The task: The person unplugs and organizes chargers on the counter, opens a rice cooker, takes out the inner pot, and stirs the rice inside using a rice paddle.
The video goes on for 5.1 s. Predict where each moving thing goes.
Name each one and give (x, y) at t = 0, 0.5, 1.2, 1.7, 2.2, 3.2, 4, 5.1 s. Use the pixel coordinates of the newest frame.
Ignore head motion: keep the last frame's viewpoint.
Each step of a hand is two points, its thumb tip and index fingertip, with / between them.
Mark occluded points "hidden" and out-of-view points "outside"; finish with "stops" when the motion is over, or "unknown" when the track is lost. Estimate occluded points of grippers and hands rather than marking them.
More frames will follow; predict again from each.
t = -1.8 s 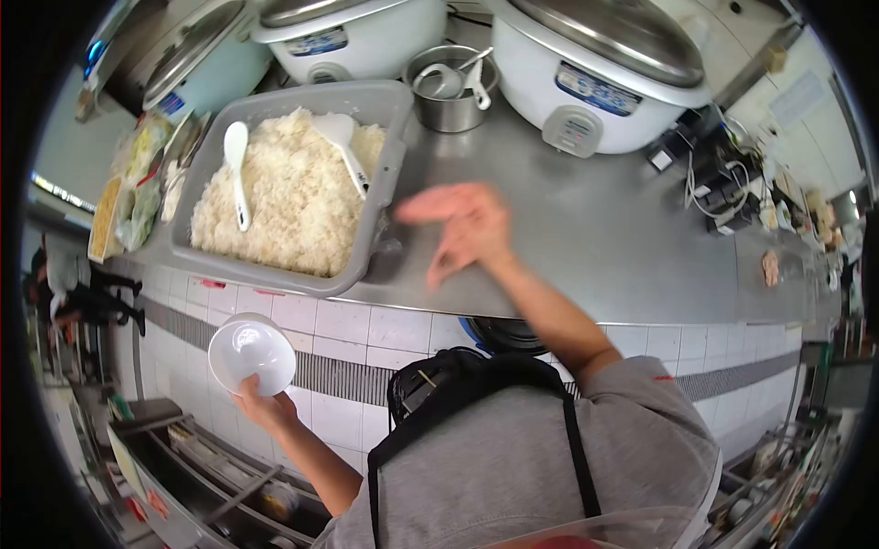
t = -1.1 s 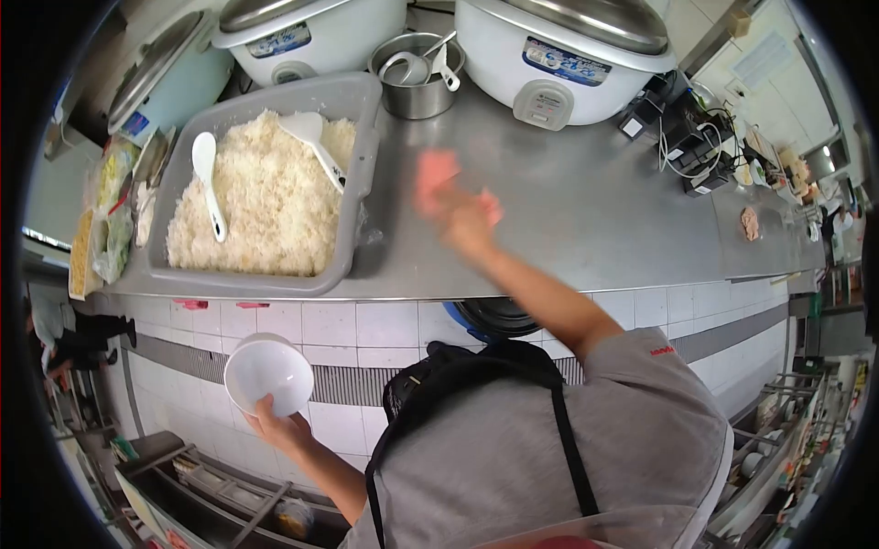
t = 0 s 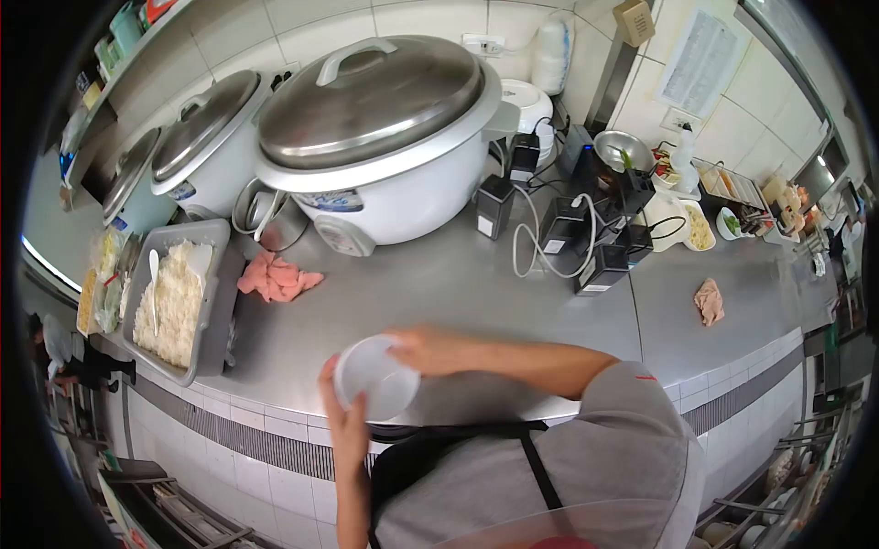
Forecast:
white bowl: (376, 377) (570, 72) hidden hidden hidden hidden hidden hidden
left hand: (361, 391)/(334, 355) (430, 352)/(416, 322) (360, 379)/(345, 365) (360, 379)/(345, 366) (358, 393)/(346, 375) (356, 407)/(342, 390) (322, 459)/(312, 445) (366, 412)/(355, 389)
right hand: (388, 352)/(379, 340) (592, 71)/(593, 64) (543, 119)/(546, 116) (546, 109)/(543, 108) (571, 83)/(572, 82) (545, 152)/(552, 147) (525, 146)/(550, 144) (478, 308)/(474, 295)

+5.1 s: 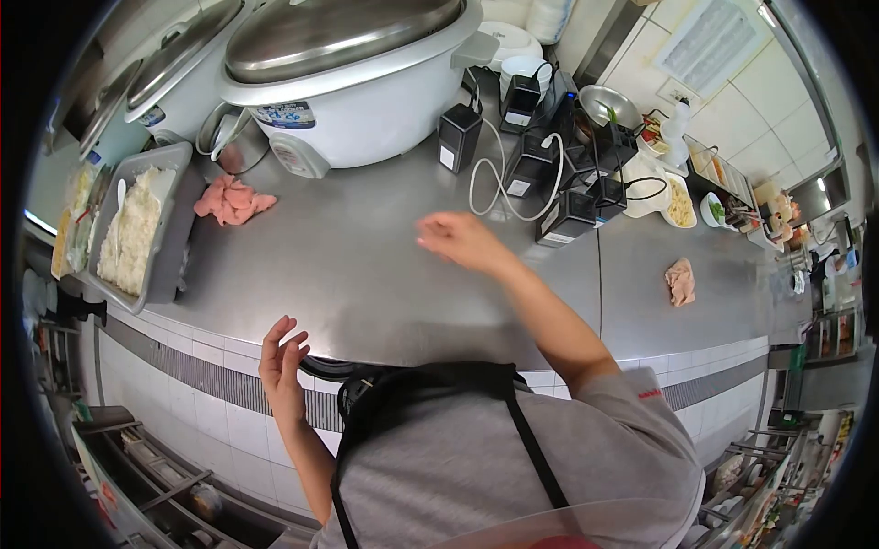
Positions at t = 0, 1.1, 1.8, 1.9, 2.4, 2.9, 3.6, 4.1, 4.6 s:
left hand: (291, 339)/(284, 314) (284, 367)/(276, 345) (322, 339)/(317, 315) (316, 345)/(310, 322) (334, 374)/(328, 349) (361, 394)/(353, 371) (522, 191)/(496, 163) (547, 164)/(518, 139) (527, 184)/(507, 164)
right hand: (422, 238)/(420, 224) (430, 191)/(430, 176) (552, 223)/(578, 215) (555, 227)/(579, 220) (556, 263)/(558, 267) (548, 264)/(548, 271) (615, 265)/(615, 260) (606, 285)/(607, 282) (598, 285)/(598, 284)

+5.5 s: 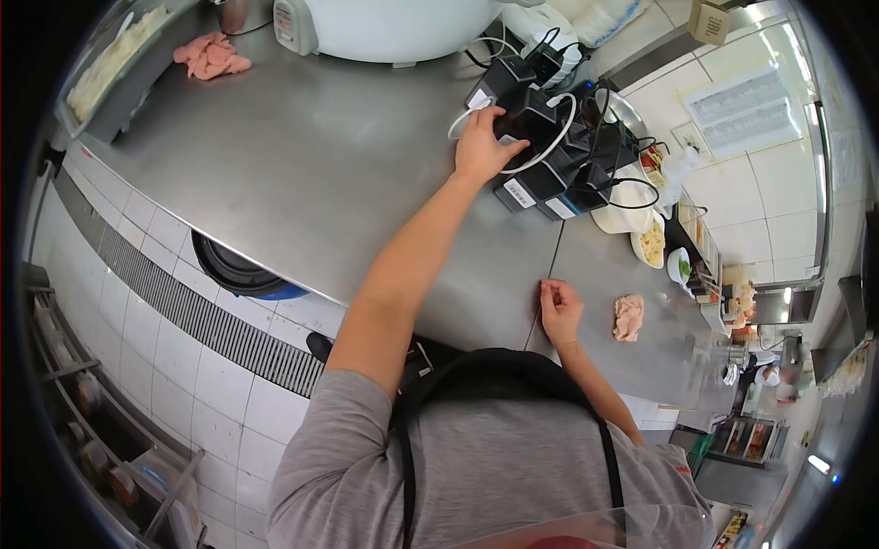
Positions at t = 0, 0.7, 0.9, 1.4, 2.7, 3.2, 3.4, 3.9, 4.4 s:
black charger with white label: (496, 84) (496, 84) (496, 84) (496, 84) (496, 84) (496, 84) (496, 84) (523, 80) (525, 79)
black charger with white cable: (526, 121) (527, 118) (525, 120) (526, 122) (537, 125) (537, 125) (537, 125) (546, 127) (553, 120)
black charger with wide white label: (530, 185) (530, 185) (530, 185) (530, 185) (563, 163) stops
black charger with blue label: (574, 195) (574, 195) (574, 195) (574, 195) (594, 170) stops
left hand: (524, 141)/(501, 110) (526, 145)/(506, 101) (524, 148)/(498, 108) (523, 148)/(500, 107) (560, 191)/(541, 155) (463, 114)/(459, 94) (471, 88)/(460, 61) (502, 96)/(505, 83) (489, 86)/(499, 60)
right hand: (545, 282)/(545, 282) (544, 282)/(545, 283) (545, 282)/(545, 283) (546, 282)/(547, 283) (580, 184)/(600, 176) (556, 236)/(561, 225) (542, 236)/(548, 225) (504, 149)/(520, 134) (507, 145)/(524, 138)

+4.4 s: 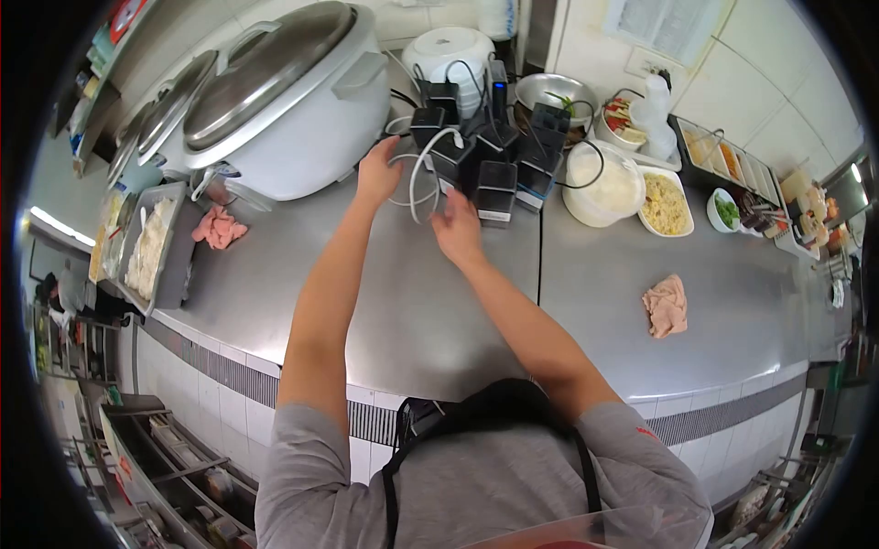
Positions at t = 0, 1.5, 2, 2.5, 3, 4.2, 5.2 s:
steel rice cooker lid: (266, 74) (233, 87) (304, 57) (199, 62) (207, 83) (179, 95) (179, 95)
metal inner pot of rice: (288, 115) (288, 115) (288, 115) (288, 115) (288, 115) (288, 115) (276, 67)
left hand: (400, 161)/(396, 133) (221, 434)/(221, 433) (130, 313)/(125, 306) (135, 277)/(131, 269) (139, 278)/(135, 268) (116, 232)/(117, 223) (176, 86)/(179, 92)
right hand: (433, 208)/(449, 191) (181, 88)/(190, 64) (253, 33)/(272, 18) (165, 37)/(176, 27) (180, 61)/(186, 51) (249, 39)/(268, 32) outside

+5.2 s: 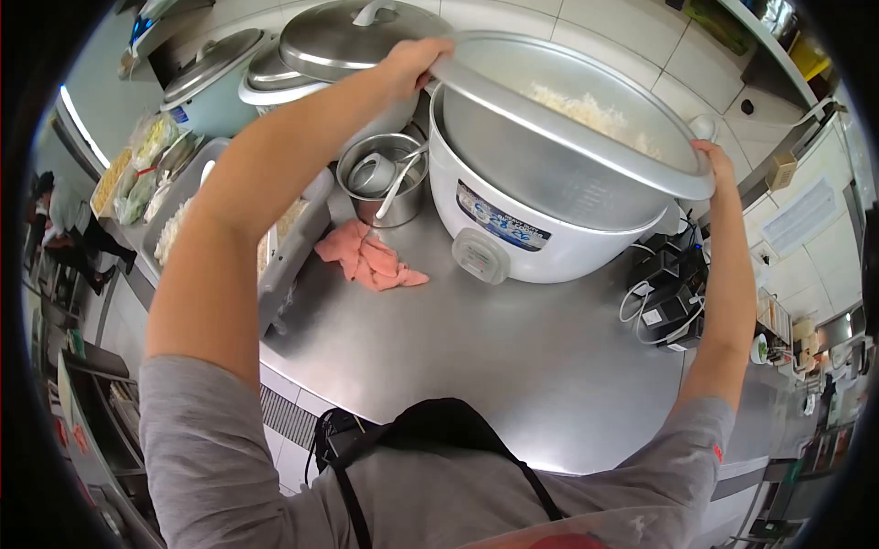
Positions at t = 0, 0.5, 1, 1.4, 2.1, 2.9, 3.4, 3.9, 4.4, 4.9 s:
metal inner pot of rice: (570, 126) (531, 244) (396, 529) (373, 426) (315, 388) (320, 389) (367, 384) (363, 383) stops
white rice paddle with oval head: (207, 173) (207, 173) (207, 173) (207, 173) (207, 173) (251, 204) (469, 356) (442, 357) (386, 388) (451, 328)

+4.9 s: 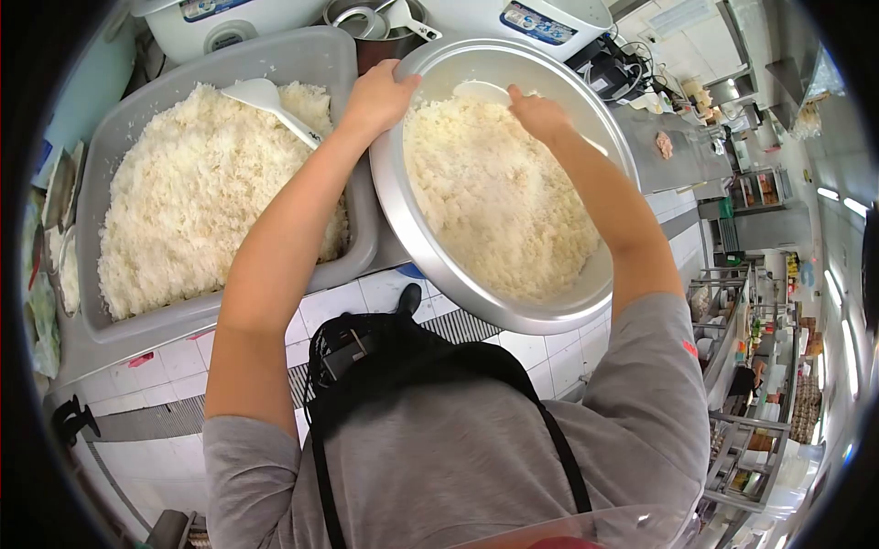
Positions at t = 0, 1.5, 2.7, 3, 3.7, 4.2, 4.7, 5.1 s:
white rice paddle with oval head: (529, 113) (533, 158) (501, 112) (492, 158) (475, 179) (470, 119) (569, 133) (568, 153)
right hand: (517, 105)/(520, 85) (508, 147)/(513, 149) (490, 111)/(478, 95) (474, 160)/(457, 153) (493, 177)/(471, 161) (470, 121)/(460, 119) (561, 134)/(553, 119) (558, 134)/(564, 133)

